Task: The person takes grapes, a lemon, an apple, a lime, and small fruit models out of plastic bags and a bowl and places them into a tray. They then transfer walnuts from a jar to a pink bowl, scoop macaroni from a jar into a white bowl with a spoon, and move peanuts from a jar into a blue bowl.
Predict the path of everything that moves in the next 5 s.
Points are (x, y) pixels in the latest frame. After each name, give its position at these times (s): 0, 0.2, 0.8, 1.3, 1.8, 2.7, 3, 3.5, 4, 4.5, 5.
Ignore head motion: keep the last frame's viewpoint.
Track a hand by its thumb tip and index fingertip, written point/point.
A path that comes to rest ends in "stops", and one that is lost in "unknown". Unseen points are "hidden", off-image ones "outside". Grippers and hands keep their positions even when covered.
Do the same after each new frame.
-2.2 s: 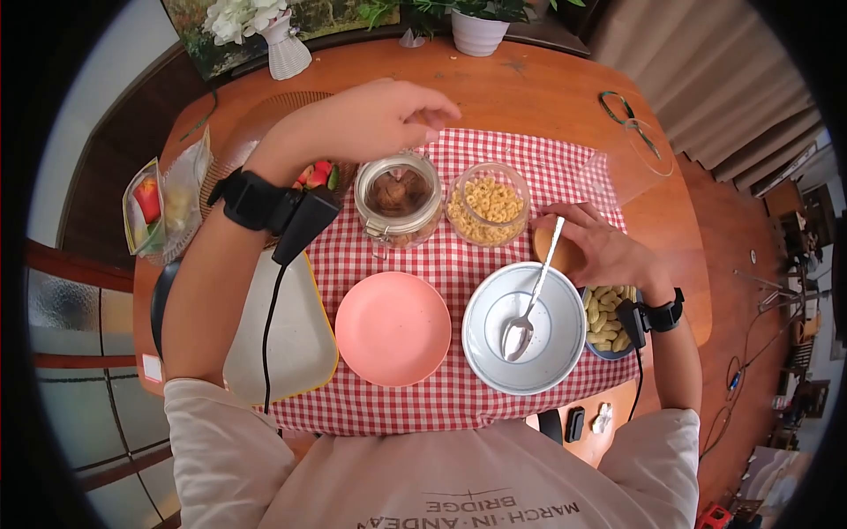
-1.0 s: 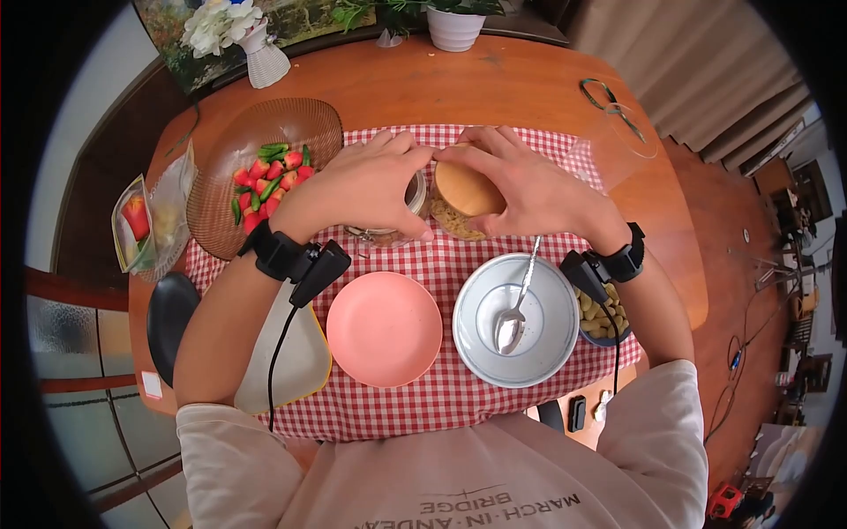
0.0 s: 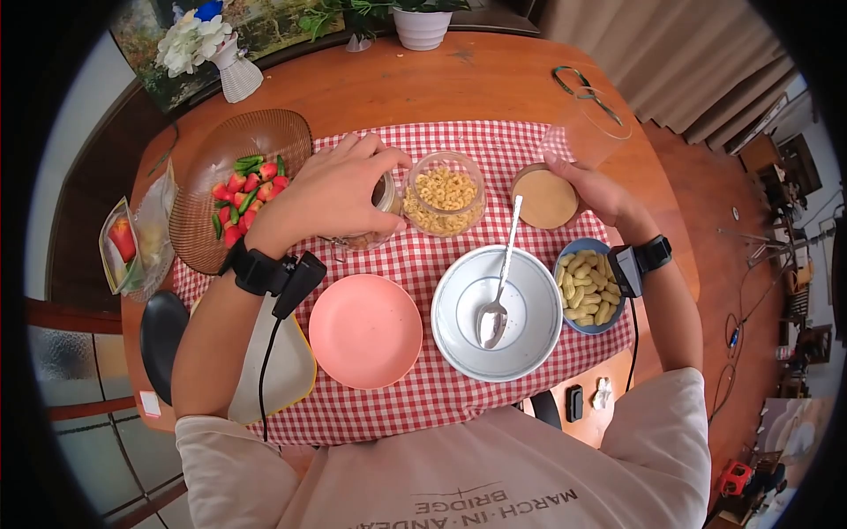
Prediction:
round wooden lid: (545, 197) (503, 148) stops
blue bowl: (589, 286) (589, 286) (600, 286) (601, 207) (516, 252) (523, 257) (506, 259) (507, 217) (480, 209) stops
tall clear jar: (582, 135) (582, 135) (582, 135) (582, 135) (587, 135) (597, 232) (577, 214) (560, 170) stops
left hand: (390, 226)/(401, 162) (411, 220)/(428, 144) (463, 220)/(489, 152) (505, 179)/(522, 177) (434, 216)/(475, 217) (427, 216)/(470, 203) (422, 224)/(458, 208) (422, 187)/(458, 179) (402, 196)/(439, 178) (404, 199)/(445, 182) (404, 200)/(452, 185)
right hand: (549, 151)/(531, 181) (550, 171)/(548, 192) (591, 243)/(575, 235) (566, 146)/(550, 135) (582, 147)/(591, 140) (591, 271)/(608, 264) (576, 256)/(589, 249) (546, 205)/(542, 173) (486, 230)/(474, 209) (496, 202)/(493, 182) (551, 206)/(543, 171)

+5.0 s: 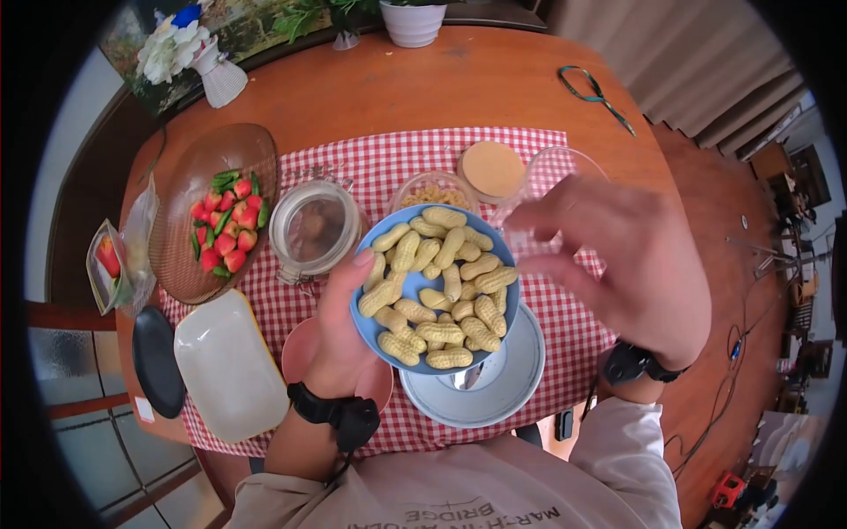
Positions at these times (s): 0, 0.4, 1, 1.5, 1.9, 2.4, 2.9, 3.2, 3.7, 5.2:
peanut in shell: hidden hidden hidden hidden hidden hidden (492, 271) (497, 268) (552, 198) hidden
left hand: (360, 249)/(425, 220) (354, 253)/(417, 221) (349, 251)/(421, 218) (337, 253)/(426, 218) (353, 257)/(422, 224) unknown
right hand: (531, 268)/(524, 226) (464, 322)/(437, 293) (494, 267)/(484, 249) (590, 203)/(584, 175) (465, 283)/(454, 252) (547, 198)/(538, 180) (529, 259)/(522, 223) (516, 275)/(518, 252) (609, 175)/(620, 154) (591, 171)/(593, 151)

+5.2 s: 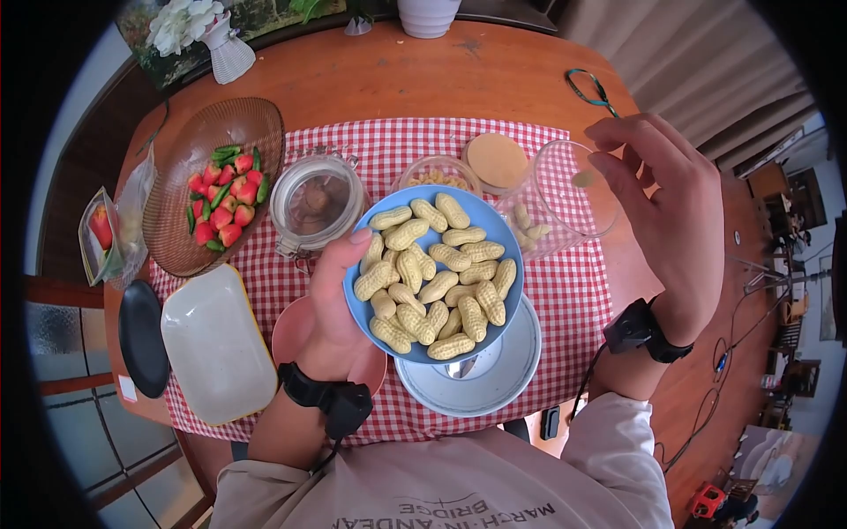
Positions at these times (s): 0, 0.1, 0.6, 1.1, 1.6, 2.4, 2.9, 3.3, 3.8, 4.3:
right hand: (602, 162)/(604, 143) (591, 175)/(590, 150) (450, 262)/(443, 232) (446, 268)/(438, 239) (557, 195)/(553, 167) (446, 280)/(426, 253) (597, 165)/(586, 133) (464, 261)/(448, 229) (457, 244)/(448, 223) (518, 216)/(526, 187)

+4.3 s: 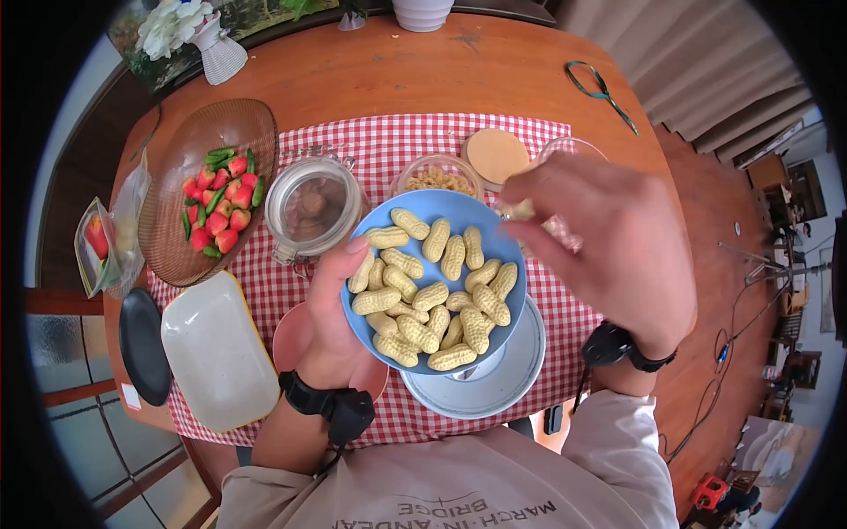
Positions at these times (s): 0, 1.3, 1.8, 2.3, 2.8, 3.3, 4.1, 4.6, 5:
right hand: (522, 219)/(530, 190) (495, 255)/(503, 216) (506, 221)/(487, 195) (592, 189)/(598, 158) (497, 285)/(466, 272) (621, 158)/(632, 134) (464, 281)/(453, 253) (542, 223)/(538, 190) (470, 278)/(449, 259)

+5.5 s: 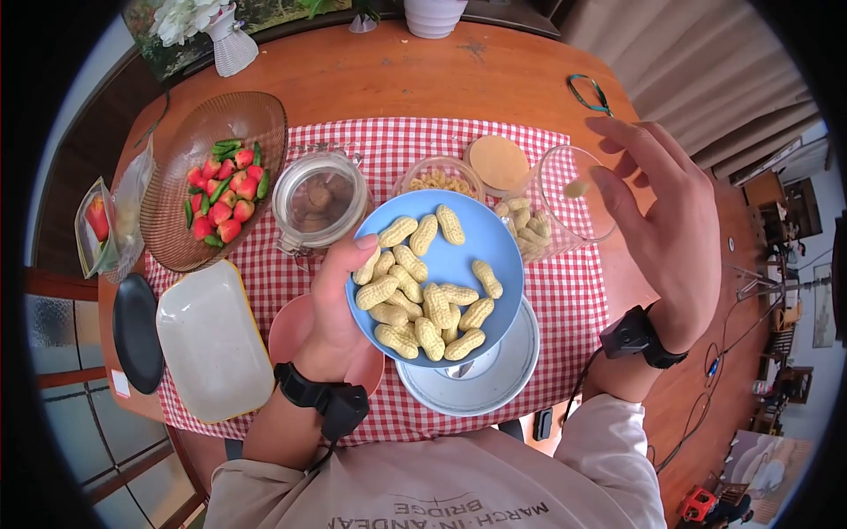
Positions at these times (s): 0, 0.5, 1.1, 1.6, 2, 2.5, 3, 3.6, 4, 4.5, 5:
blue bowl: (434, 278) (432, 279) (437, 281) (434, 280) (432, 277) (434, 279) (432, 277) (447, 278) (465, 272) (458, 285) (447, 284)
left hand: (364, 235)/(429, 215) (366, 240)/(422, 217) (366, 237)/(424, 219) (367, 237)/(423, 216) (363, 238)/(417, 214) (362, 240)/(413, 222) (363, 239)/(415, 211) (372, 235)/(420, 217) (398, 236)/(441, 205) (393, 247)/(440, 220) (377, 245)/(423, 220)
right hand: (598, 176)/(600, 144) (456, 266)/(443, 244) (612, 166)/(603, 128) (497, 277)/(487, 254) (478, 283)/(469, 265) (615, 167)/(601, 142) (453, 271)/(445, 246) (579, 205)/(579, 192) (518, 293)/(520, 265) (513, 281)/(511, 264) (576, 214)/(586, 187)

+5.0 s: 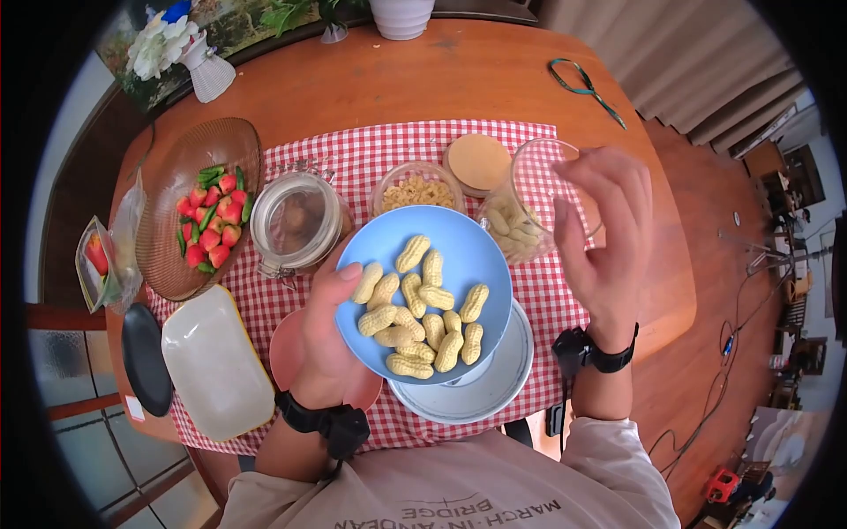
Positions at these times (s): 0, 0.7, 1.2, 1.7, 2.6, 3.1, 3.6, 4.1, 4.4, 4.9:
left hand: (346, 263)/(396, 231) (358, 264)/(396, 226) (363, 261)/(396, 223) (370, 266)/(398, 223) unknown
right hand: (554, 209)/(560, 180) (469, 300)/(446, 277) (466, 287)/(438, 270) (483, 300)/(437, 295) (579, 213)/(568, 191) (471, 308)/(455, 281) (488, 287)/(481, 268) (554, 232)/(556, 218) (438, 332)/(424, 292) (451, 308)/(417, 283)

